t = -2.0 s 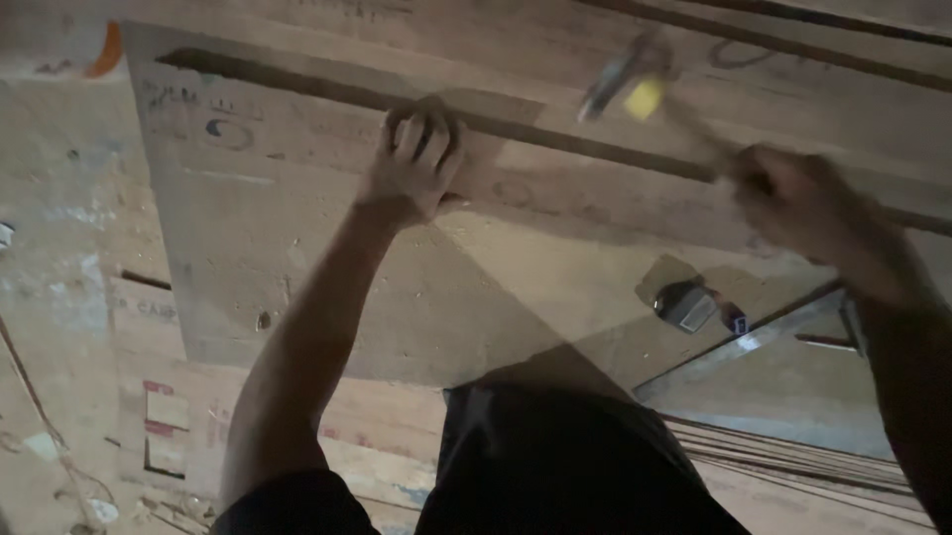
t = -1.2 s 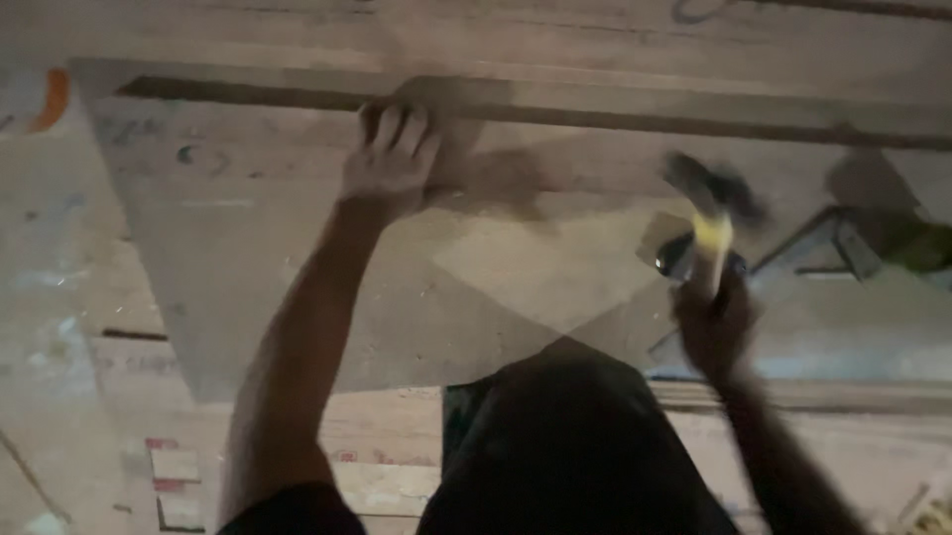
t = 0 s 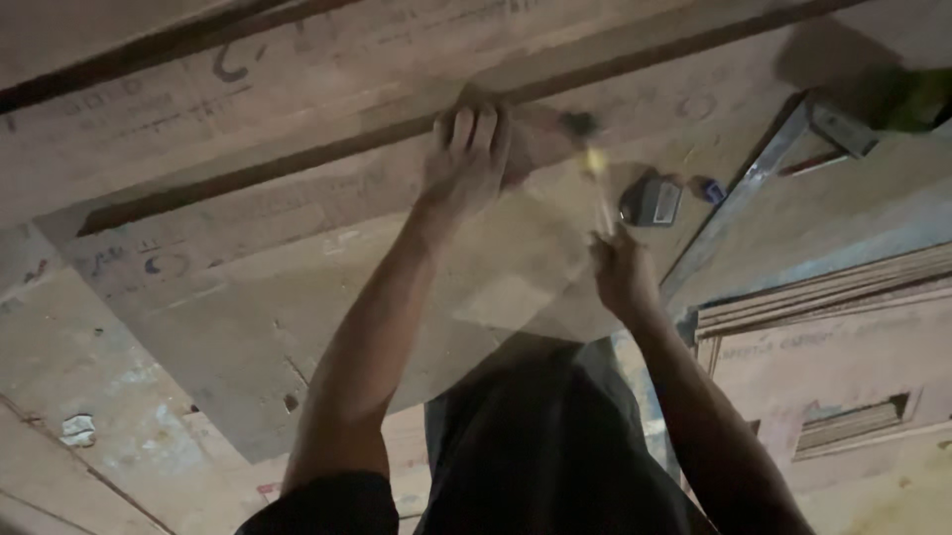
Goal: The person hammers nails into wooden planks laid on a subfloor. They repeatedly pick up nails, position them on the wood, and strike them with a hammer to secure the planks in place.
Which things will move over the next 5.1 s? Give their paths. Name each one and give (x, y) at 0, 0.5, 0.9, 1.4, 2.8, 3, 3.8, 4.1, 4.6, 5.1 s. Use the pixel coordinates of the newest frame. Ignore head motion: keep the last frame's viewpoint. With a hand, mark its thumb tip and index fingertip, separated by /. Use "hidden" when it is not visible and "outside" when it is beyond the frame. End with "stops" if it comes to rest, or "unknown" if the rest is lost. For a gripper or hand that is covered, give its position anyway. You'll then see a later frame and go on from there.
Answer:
hammer with yellow-banded wooden handle: (599, 184) (580, 261) (582, 283) (646, 283) (730, 360) (737, 357) (744, 319) (753, 299) (769, 294) (555, 234)
small green cardboard nail box: (925, 100) (925, 100) (925, 100) (925, 100) (861, 95) (865, 96) (813, 181) (775, 245) stops
left hand: (516, 185)/(502, 109) (500, 171)/(480, 95) (437, 141)/(450, 98) (433, 143)/(427, 68) (858, 29)/(836, 26) (842, 54)/(823, 50) (767, 182)/(760, 144) (710, 241)/(727, 209) (473, 297)/(472, 295) (429, 351)/(427, 346)
right hand: (608, 243)/(616, 233) (594, 307)/(595, 301) (618, 325)/(620, 316) (664, 333)/(672, 331) (699, 387)/(689, 399) (704, 384)/(694, 400) (713, 354)/(706, 370) (722, 340)/(715, 357) (749, 319)/(739, 332) (553, 314)/(555, 303)

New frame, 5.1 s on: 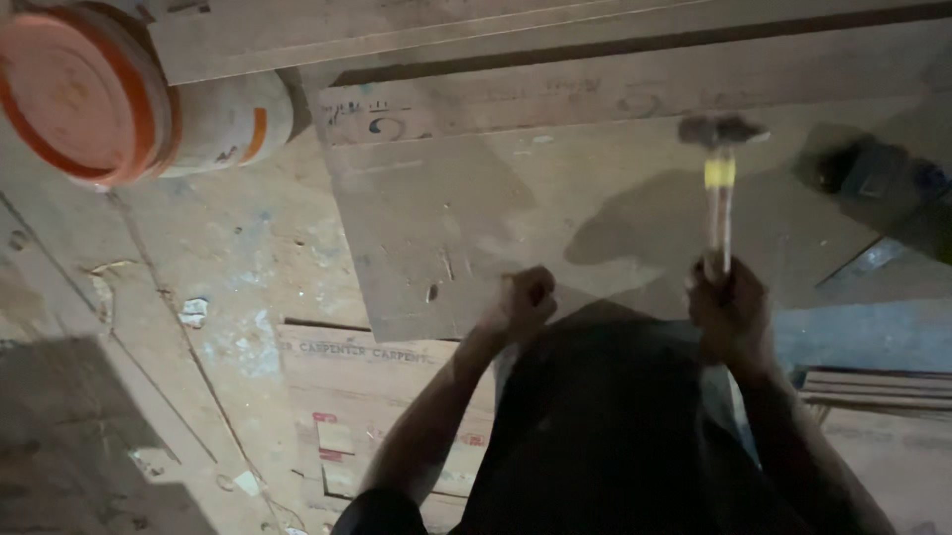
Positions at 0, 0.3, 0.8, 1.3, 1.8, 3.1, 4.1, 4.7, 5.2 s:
hammer with yellow-banded wooden handle: (720, 202) (640, 166) (639, 197) (643, 230) (629, 234) (686, 229) (660, 244) (642, 201) (608, 196)
left hand: (549, 296)/(547, 291) (528, 249)/(524, 244) (549, 141)/(548, 142) (544, 125)/(539, 119) (538, 124)/(536, 117) (625, 121)/(627, 116) (578, 151)/(570, 75) (546, 135)/(545, 61) (534, 133)/(530, 60)
right hand: (696, 282)/(698, 275) (637, 228)/(651, 228) (624, 264)/(640, 264) (631, 289)/(636, 289) (614, 288)/(631, 296) (662, 283)/(653, 291) (645, 301)/(636, 321) (625, 265)/(610, 293) (587, 263)/(572, 292)

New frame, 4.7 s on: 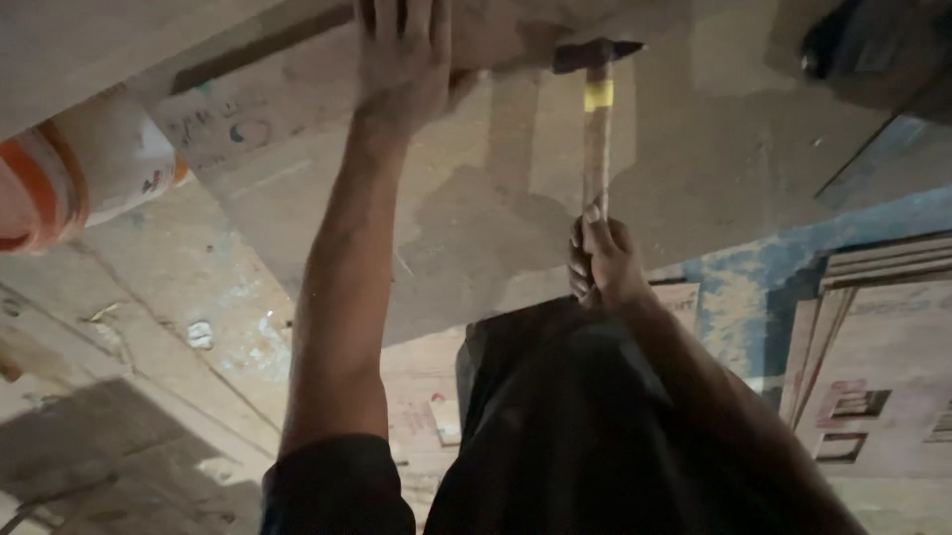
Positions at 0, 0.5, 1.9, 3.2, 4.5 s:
hammer with yellow-banded wooden handle: (597, 131) (555, 135) hidden (690, 115) (647, 177)
left hand: (472, 76)/outside (455, 78)/outside (528, 53)/outside (518, 57)/outside outside
right hand: (591, 211)/(582, 246) (548, 220)/(538, 255) (773, 142)/(767, 141) (725, 202)/(737, 204) (698, 255)/(707, 250)

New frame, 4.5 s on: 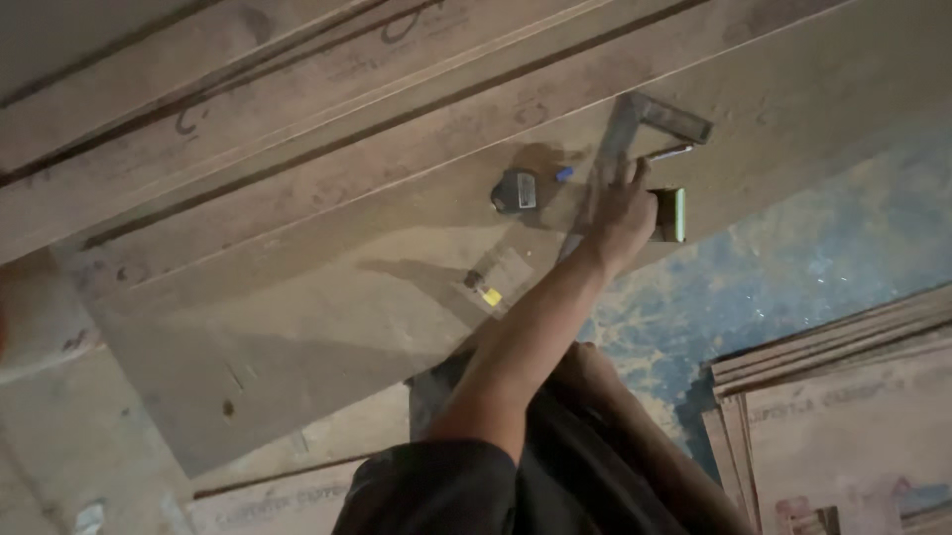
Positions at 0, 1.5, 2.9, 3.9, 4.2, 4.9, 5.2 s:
hammer with yellow-banded wooden handle: (495, 302) (542, 318) (580, 314) (554, 282) (460, 219) (442, 224) (422, 223)
small green cardboard nail box: (665, 215) (539, 210) (388, 276) stops
left hand: (651, 202)/(647, 196) (531, 241)/(530, 229) (360, 326)/(355, 321) (347, 193)/(339, 182) (344, 199)/(338, 193) (325, 210)/(321, 205) (326, 209)/(321, 200)
right hand: (547, 361)/(556, 357) (561, 353)/(570, 348) (566, 371)/(575, 396) (524, 326)/(534, 335) (485, 270)/(502, 274) (462, 260)/(477, 266) (457, 253)/(473, 263)

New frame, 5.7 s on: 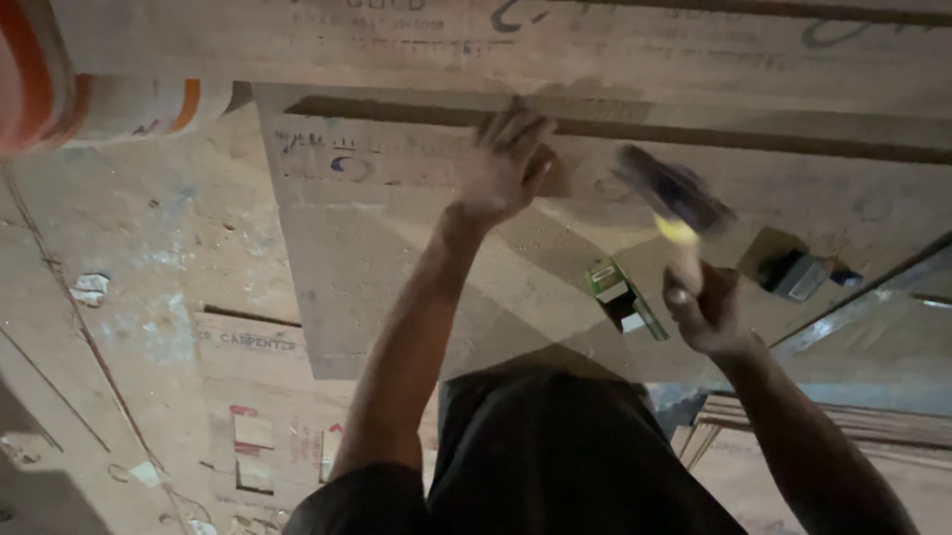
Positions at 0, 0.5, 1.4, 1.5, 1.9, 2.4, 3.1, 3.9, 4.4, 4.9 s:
hammer with yellow-banded wooden handle: (680, 247) (660, 235) (671, 246) (682, 248) (672, 246) (696, 239) (655, 264) (673, 254) (694, 237) hidden
left hand: (550, 160)/(546, 118) (509, 200)/(501, 122) (425, 197)/(410, 115) (393, 197)/(384, 115) (370, 191)/(362, 116) (342, 183)/(335, 121) (318, 180)/(328, 138) (303, 173)/(321, 136) (302, 176)/(319, 129) (306, 172)/(321, 124)
right hand: (671, 282)/(670, 293) (668, 276)/(666, 284) (677, 294)/(675, 282) (682, 296)/(682, 296) (672, 291)/(674, 301) (693, 290)/(692, 296) (663, 301)/(666, 290) (677, 289)/(673, 298) (684, 284)/(688, 279) (707, 308)/(710, 290)

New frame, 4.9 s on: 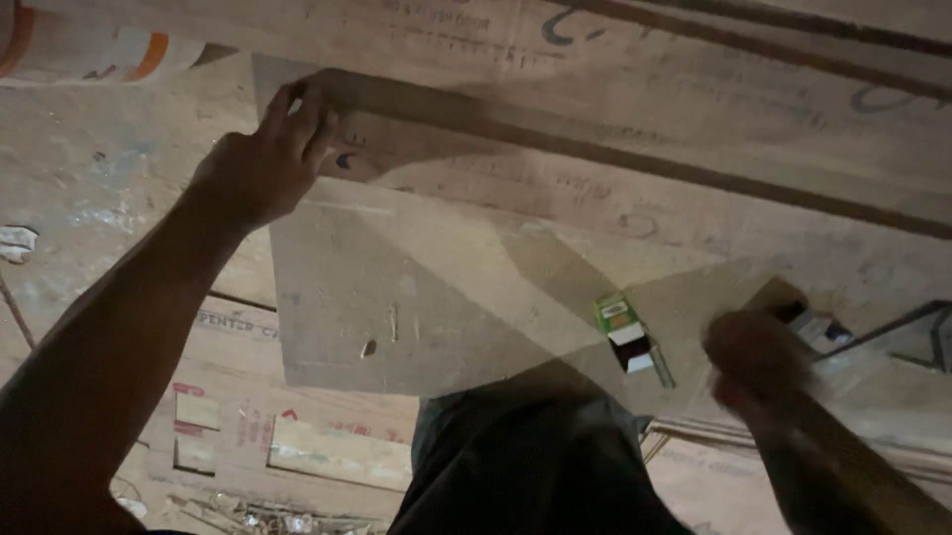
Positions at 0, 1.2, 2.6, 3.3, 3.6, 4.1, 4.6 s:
hammer with yellow-banded wooden handle: hidden (660, 395) (630, 299) (684, 322) (692, 419) (491, 243) (467, 233)
small green cardboard nail box: (628, 336) (628, 336) (582, 302) (613, 336) stops
left hand: (296, 155)/(320, 105) (315, 135)/(341, 79) (559, 274)/(568, 251) (470, 240)/(461, 233) (380, 126)/(380, 120) (407, 148)/(400, 144) (405, 147)/(405, 143)
right hand: (693, 338)/(697, 321) (638, 437)/(632, 460) (625, 360)/(642, 357) (641, 382)/(638, 398) (608, 416)/(611, 415) (470, 310)/(476, 314) (452, 286)/(461, 296)

